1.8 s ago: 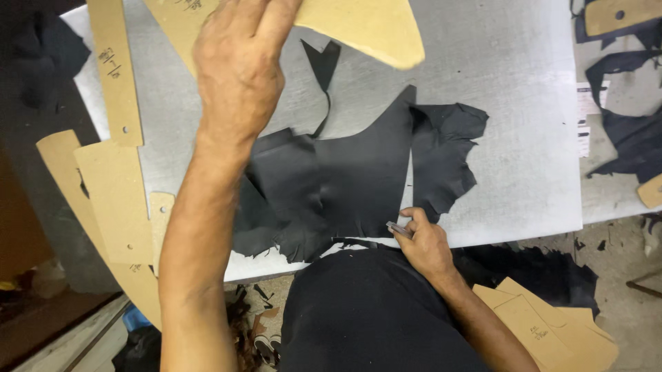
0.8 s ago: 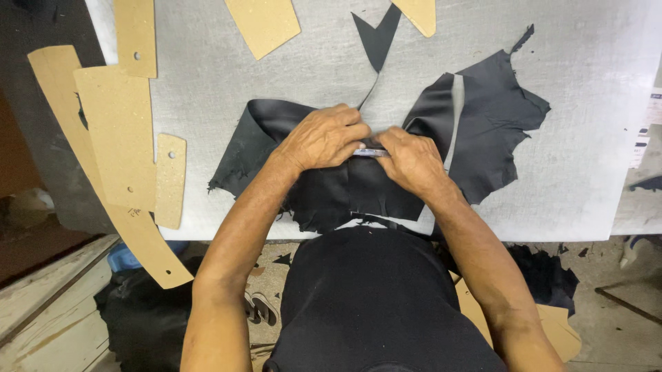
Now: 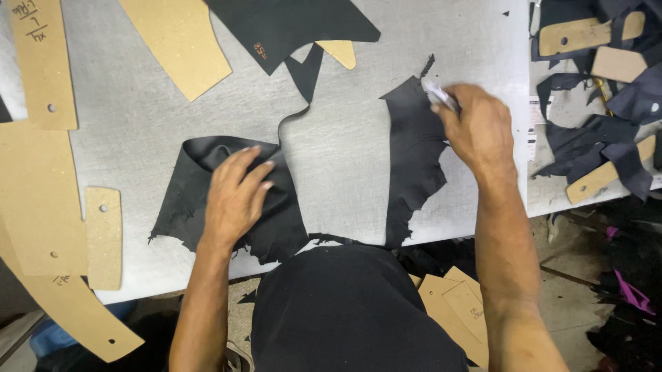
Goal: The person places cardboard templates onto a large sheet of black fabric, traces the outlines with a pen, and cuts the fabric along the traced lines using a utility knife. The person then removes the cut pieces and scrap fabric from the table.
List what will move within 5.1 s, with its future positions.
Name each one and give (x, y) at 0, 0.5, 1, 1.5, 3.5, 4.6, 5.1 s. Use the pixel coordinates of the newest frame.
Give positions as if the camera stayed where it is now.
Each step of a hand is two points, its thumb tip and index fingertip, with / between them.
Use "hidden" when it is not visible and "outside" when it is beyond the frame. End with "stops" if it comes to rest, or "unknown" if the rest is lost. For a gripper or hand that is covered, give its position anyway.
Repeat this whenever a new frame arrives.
silver utility knife: (440, 95) (455, 171) (387, 150) (295, 120) (502, 135) (424, 131) (403, 144)
pointed cardboard template marked Bx2: (339, 52) (339, 52) (339, 52) (339, 52) (441, 55) (275, 144) (251, 149)
ragged black fabric sheet: (238, 198) (241, 203) (311, 197) (300, 206) (249, 161) (293, 146) (293, 136)
left hand: (264, 185)/(262, 167) (188, 215)/(170, 220) (247, 243)/(235, 244) (252, 194)/(230, 185) (170, 174)/(160, 175) (290, 177)/(251, 142) (289, 165)/(241, 131)
right hand: (431, 107)/(443, 96) (454, 178)/(470, 181) unknown

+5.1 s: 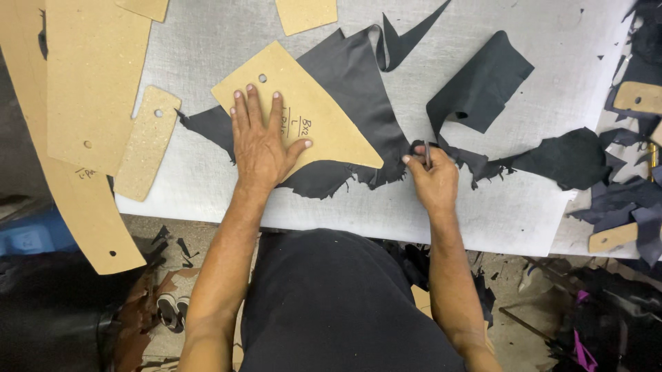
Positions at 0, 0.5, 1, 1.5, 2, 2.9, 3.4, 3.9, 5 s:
silver utility knife: (427, 155) (430, 159) (379, 181) (384, 168) (400, 165) outside (342, 94) (357, 90) outside
pointed cardboard template marked Bx2: (288, 114) (295, 111) (302, 112) (285, 118) (244, 93) (293, 105) (296, 95) (303, 98) (234, 17)
black fabric panel with orange mark: (482, 85) (482, 85) (482, 85) (482, 85) (482, 85) (485, 36) outside stops
ragged black fabric sheet: (336, 114) (339, 116) (354, 132) stops
left hand: (313, 144)/(275, 95) (321, 141)/(289, 98) (305, 134)/(264, 94) (242, 92)/(244, 91) (229, 163)/(225, 143) (301, 157)/(282, 123) (256, 155)/(247, 130) (287, 180)/(269, 157) (115, 81)/(77, 51)
right hand: (404, 156)/(416, 150) (417, 164)/(427, 169) (382, 180)/(382, 158) (385, 170)/(382, 155) (385, 158)/(385, 146) outside (343, 106)/(345, 76) (353, 98)/(356, 65) (431, 20)/(434, 8)

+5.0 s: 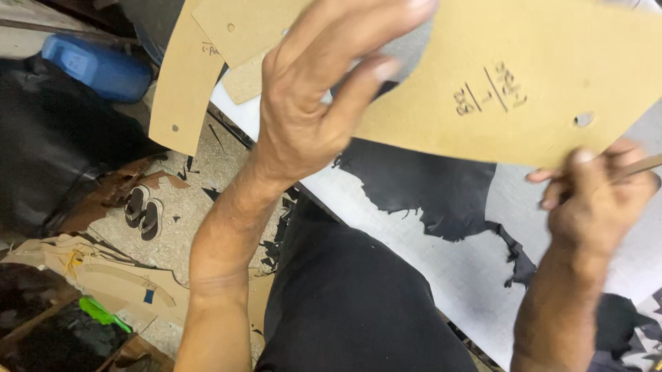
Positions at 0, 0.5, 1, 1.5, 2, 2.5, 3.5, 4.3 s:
silver utility knife: (636, 167) (488, 236) (464, 218) (481, 234) (422, 212) (430, 207) (427, 188) (389, 146)
pointed cardboard template marked Bx2: (507, 83) (452, 158) (442, 151) (432, 135) (428, 116) (424, 110) (441, 119) (456, 152)
ragged black fabric sheet: (424, 186) (424, 186) (424, 186) (416, 186) (409, 173) (412, 173) (387, 127) (416, 87)
left hand: (373, 65)/(392, 34) (395, 198)/(394, 158) (399, 157)/(394, 118) (391, 151)/(384, 113) (439, 170)/(452, 127) (429, 170)/(442, 128) (363, 61)/(376, 52) (357, 44)/(345, 38)
right hand: (587, 161)/(594, 153) (475, 221)/(472, 218) (446, 212)/(437, 215) (469, 224)/(470, 219) (440, 214)/(442, 201) (432, 208)/(445, 192) (432, 184)/(444, 175) (406, 140)/(408, 116)

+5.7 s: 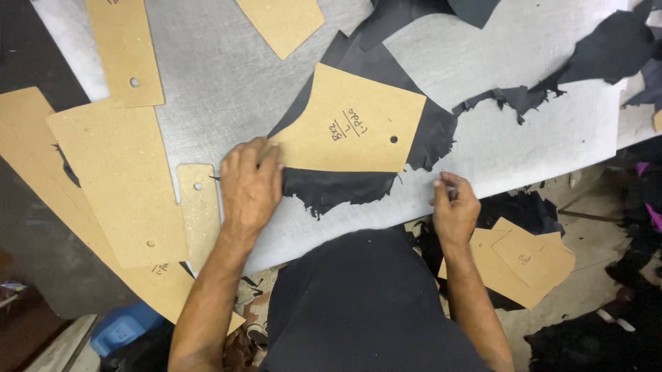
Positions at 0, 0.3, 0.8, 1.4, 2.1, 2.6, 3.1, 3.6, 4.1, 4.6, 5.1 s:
silver utility knife: (451, 190) (441, 155) (444, 156) (435, 172) (399, 206) (405, 208) (489, 110) (390, 104) (259, 136) (354, 22) (328, 78)
pointed cardboard template marked Bx2: (350, 122) (380, 124) (385, 125) (382, 125) (363, 132) (348, 142) (352, 125) (337, 147) (308, 150) stops
ragged black fabric sheet: (346, 181) (371, 174) (388, 171) (393, 172) (370, 186) stops
left hand: (283, 162)/(278, 144) (399, 156)/(371, 112) (392, 163)/(371, 114) (394, 158)/(368, 111) (371, 165)/(345, 131) (350, 172)/(323, 142) (357, 166)/(323, 140) (358, 166)/(296, 148) (353, 164)/(283, 145) (350, 168)/(306, 126) (340, 169)/(310, 112)
right hand: (438, 178)/(443, 170) (423, 159)/(444, 159) (425, 156)/(440, 146) (428, 172)/(437, 165) (406, 198)/(399, 177) (405, 206)/(398, 186) (474, 110)/(484, 100) (417, 108)/(397, 94) (289, 137)/(261, 129) (354, 50)/(331, 54) (345, 82)/(328, 72)

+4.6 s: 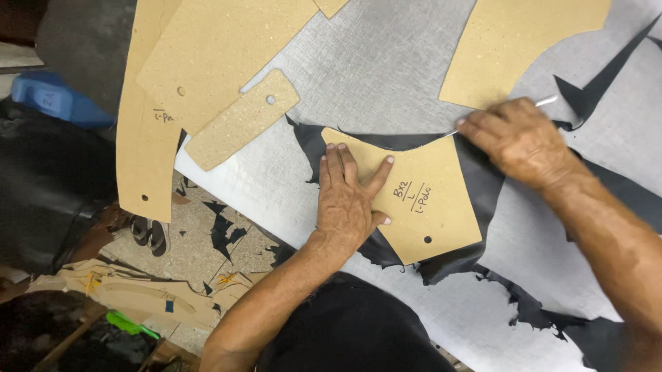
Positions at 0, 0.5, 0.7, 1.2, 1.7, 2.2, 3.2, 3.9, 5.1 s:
silver utility knife: (507, 116) (439, 133) (456, 180) (438, 239) (434, 226) (355, 245) (278, 151) (302, 142) (393, 359)
pointed cardboard template marked Bx2: (412, 194) (412, 194) (412, 194) (412, 194) (412, 194) (412, 194) (412, 194) (412, 194) outside
left hand: (391, 219)/(390, 155) (380, 211)/(401, 147) (378, 210)/(400, 145) (385, 220)/(431, 196) (371, 201)/(429, 202) (363, 168)/(373, 169) (343, 121)/(370, 139) (317, 105)/(360, 128) (295, 119)/(287, 103)
right hand: (483, 135)/(462, 120) (448, 149)/(443, 129) (462, 207)/(463, 181) (427, 250)/(443, 238) (420, 234)/(433, 228) (345, 255)/(357, 250) (274, 156)/(280, 152) (310, 170)/(312, 149) (416, 371)/(420, 370)

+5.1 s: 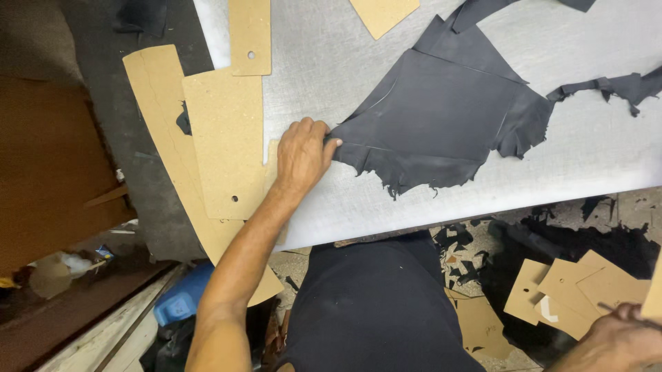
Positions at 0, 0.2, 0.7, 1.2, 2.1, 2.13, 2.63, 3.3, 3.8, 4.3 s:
silver utility knife: (608, 308) (564, 350) (595, 368) (550, 87) (438, 204) (444, 194) (441, 123) (432, 146) outside outside
pointed cardboard template marked Bx2: (654, 289) (632, 320) (653, 330) (615, 301) hidden hidden hidden hidden hidden hidden
black fabric panel with orange mark: (486, 8) (486, 8) (486, 8) (486, 8) (384, 149) (385, 150) (375, 162) (379, 170) (455, 37) hidden
plain black fabric panel: (434, 112) (446, 116) (418, 131) (329, 182) (329, 182) (329, 182) (343, 184) (363, 186) (406, 46) hidden
left hand: (337, 143)/(323, 136) (360, 145)/(339, 136) (372, 154)/(372, 141) (300, 248)/(282, 232) (412, 209)/(397, 184) (414, 205)/(398, 179) (420, 199)/(394, 178) (385, 169)/(370, 143) (414, 12)/(418, 5) outside
right hand: (649, 304)/(654, 301) (614, 324)/(617, 321) (632, 335)/(635, 330) (571, 84)/(573, 67) (443, 215)/(427, 192) (446, 209)/(431, 186) (441, 142)/(448, 115) (452, 145)/(450, 134) outside outside

